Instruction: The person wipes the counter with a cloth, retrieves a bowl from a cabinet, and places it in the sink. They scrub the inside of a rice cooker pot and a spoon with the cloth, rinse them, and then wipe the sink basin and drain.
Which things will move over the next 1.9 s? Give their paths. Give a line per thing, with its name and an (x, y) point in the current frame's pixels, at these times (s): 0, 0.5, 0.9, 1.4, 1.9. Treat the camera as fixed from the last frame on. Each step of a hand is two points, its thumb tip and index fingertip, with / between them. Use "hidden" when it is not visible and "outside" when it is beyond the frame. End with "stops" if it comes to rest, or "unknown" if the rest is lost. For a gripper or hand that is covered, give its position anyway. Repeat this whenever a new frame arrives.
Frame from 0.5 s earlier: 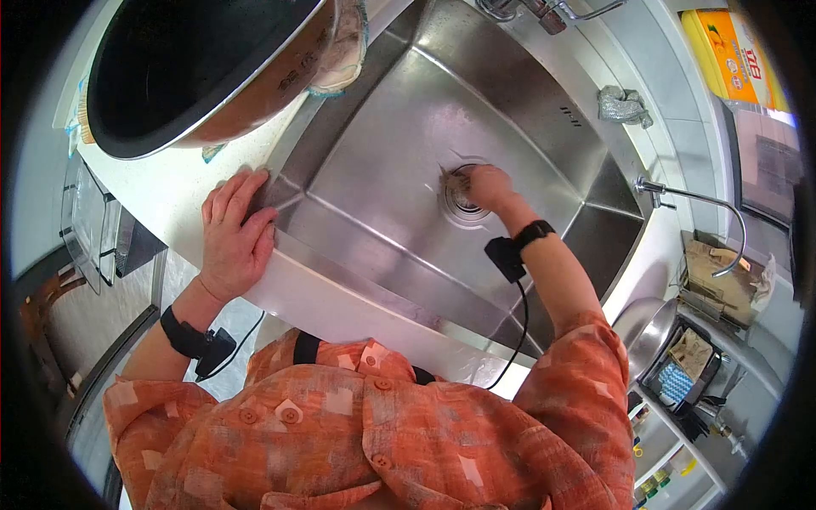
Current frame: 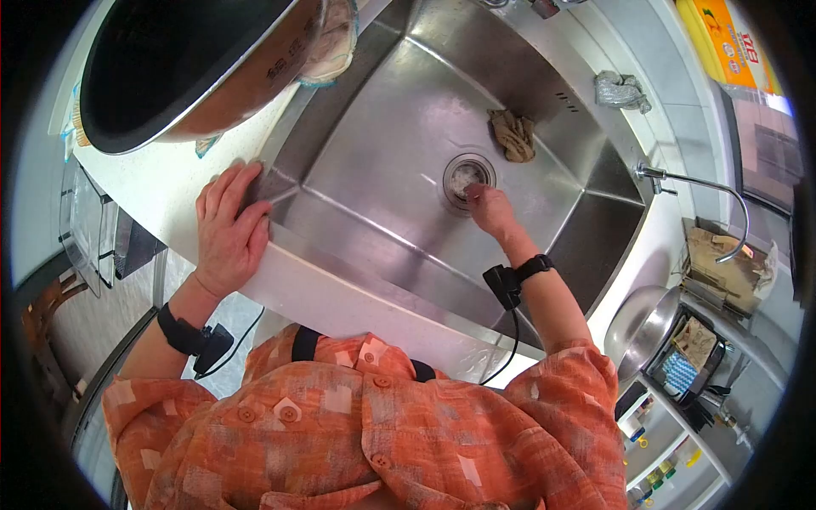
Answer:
metal drain strainer basket: (467, 180) (467, 179) (469, 180) (488, 191) (591, 334)
right hand: (472, 203)/(467, 194) (457, 205)/(456, 192) (456, 196)/(461, 192) (492, 199)/(496, 195) (583, 317)/(590, 309)

